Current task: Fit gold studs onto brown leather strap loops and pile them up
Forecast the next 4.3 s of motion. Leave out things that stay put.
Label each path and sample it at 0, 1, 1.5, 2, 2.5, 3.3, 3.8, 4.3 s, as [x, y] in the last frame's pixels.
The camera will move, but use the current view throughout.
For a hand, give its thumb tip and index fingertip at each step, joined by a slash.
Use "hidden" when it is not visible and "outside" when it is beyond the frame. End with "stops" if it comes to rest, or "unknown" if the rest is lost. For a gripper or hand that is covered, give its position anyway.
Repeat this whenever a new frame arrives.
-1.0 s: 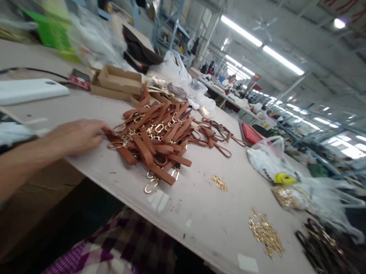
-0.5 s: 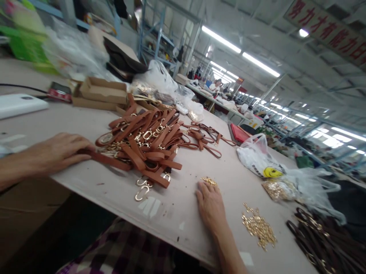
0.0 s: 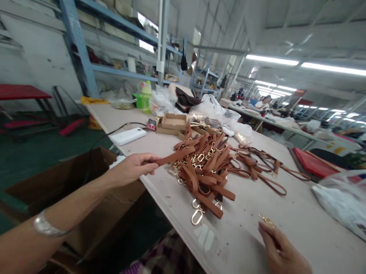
brown leather strap loop with gold clasp: [170, 158] [247, 241] [259, 261] [254, 246] [250, 234] [265, 251] [273, 265] [280, 272]
small gold stud: hidden [240, 267] [240, 261] [240, 255] [240, 250] [245, 259] hidden hidden
small gold stud: hidden hidden hidden hidden hidden outside [246, 271] [249, 273]
left hand: [159, 168]/[164, 163] [238, 257]/[244, 265] outside/[248, 267] unknown
right hand: [258, 231]/[257, 225] [242, 271]/[238, 269] outside outside outside outside outside outside

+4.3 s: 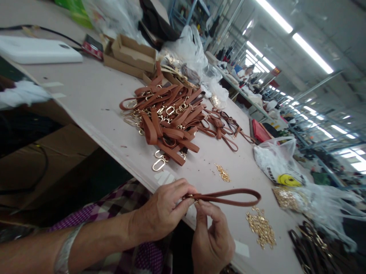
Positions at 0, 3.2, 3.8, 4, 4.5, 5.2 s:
brown leather strap loop with gold clasp: hidden hidden [194, 172] [196, 173] [200, 174] [217, 195]
right hand: [202, 209]/[200, 207] [213, 180]/[215, 173] [209, 192]/[208, 190] [191, 196]/[188, 195] [191, 196]/[188, 196] [198, 198]/[193, 195]

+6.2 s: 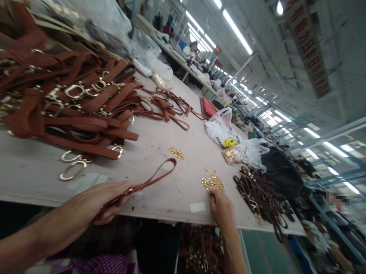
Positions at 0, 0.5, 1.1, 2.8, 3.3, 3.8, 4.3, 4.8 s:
brown leather strap loop with gold clasp: [146, 183] [160, 184] [157, 182] [164, 189] hidden hidden hidden hidden
brown leather strap loop with gold clasp: hidden hidden hidden hidden hidden [2, 107] outside outside
small gold stud: [130, 190] [144, 193] hidden hidden hidden hidden hidden hidden
left hand: [134, 187]/[137, 195] [140, 197]/[142, 200] [137, 195]/[147, 197] [134, 214]/[133, 215] [51, 133]/[88, 128] [27, 113]/[47, 117] outside [53, 158]/[77, 149]
right hand: [215, 198]/[210, 193] [201, 197]/[202, 192] [149, 198]/[148, 196] unknown

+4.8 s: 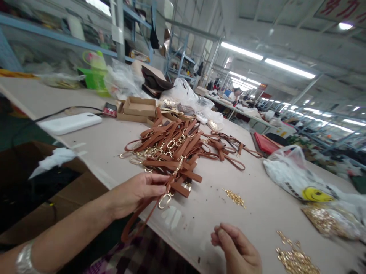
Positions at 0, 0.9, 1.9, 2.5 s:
brown leather strap loop with gold clasp: [146, 204] [203, 232] hidden [201, 227]
left hand: [171, 191]/[176, 184] [205, 244]/[215, 249] unknown

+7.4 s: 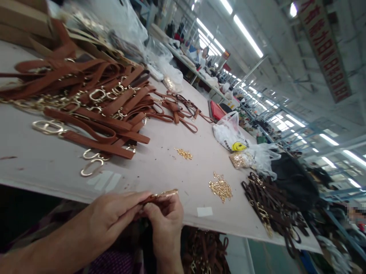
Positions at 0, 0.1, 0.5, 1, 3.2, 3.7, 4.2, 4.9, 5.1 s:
brown leather strap loop with gold clasp: [150, 199] [153, 199] [147, 185] [146, 192] hidden hidden hidden hidden hidden
brown leather strap loop with gold clasp: hidden hidden hidden hidden hidden hidden [105, 124] [136, 154] [125, 154]
left hand: [142, 208]/[157, 199] [143, 210]/[158, 200] [138, 193]/[148, 193] [147, 201]/[154, 194] [72, 120]/[75, 115] [52, 108]/[56, 110] [106, 137]/[117, 122] [118, 160]/[125, 160] [118, 161]/[123, 168]
right hand: [147, 204]/[156, 202] [148, 205]/[157, 202] [209, 182]/[209, 179] [211, 181]/[211, 179] unknown

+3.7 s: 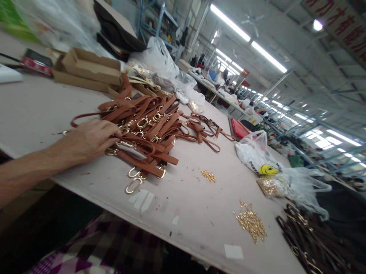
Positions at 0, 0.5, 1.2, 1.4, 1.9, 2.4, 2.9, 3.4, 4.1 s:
brown leather strap loop with gold clasp: hidden [152, 149] [171, 175] [163, 175] [169, 170] [161, 170] [161, 166] [159, 169] [180, 181]
left hand: [120, 137]/[119, 137] [153, 161]/[159, 146] [158, 181]/[162, 181] [158, 183]/[160, 188] [163, 181]/[162, 179] [160, 177]/[157, 177] [158, 177]/[156, 174] [155, 178]/[156, 177] [171, 197]/[179, 191]

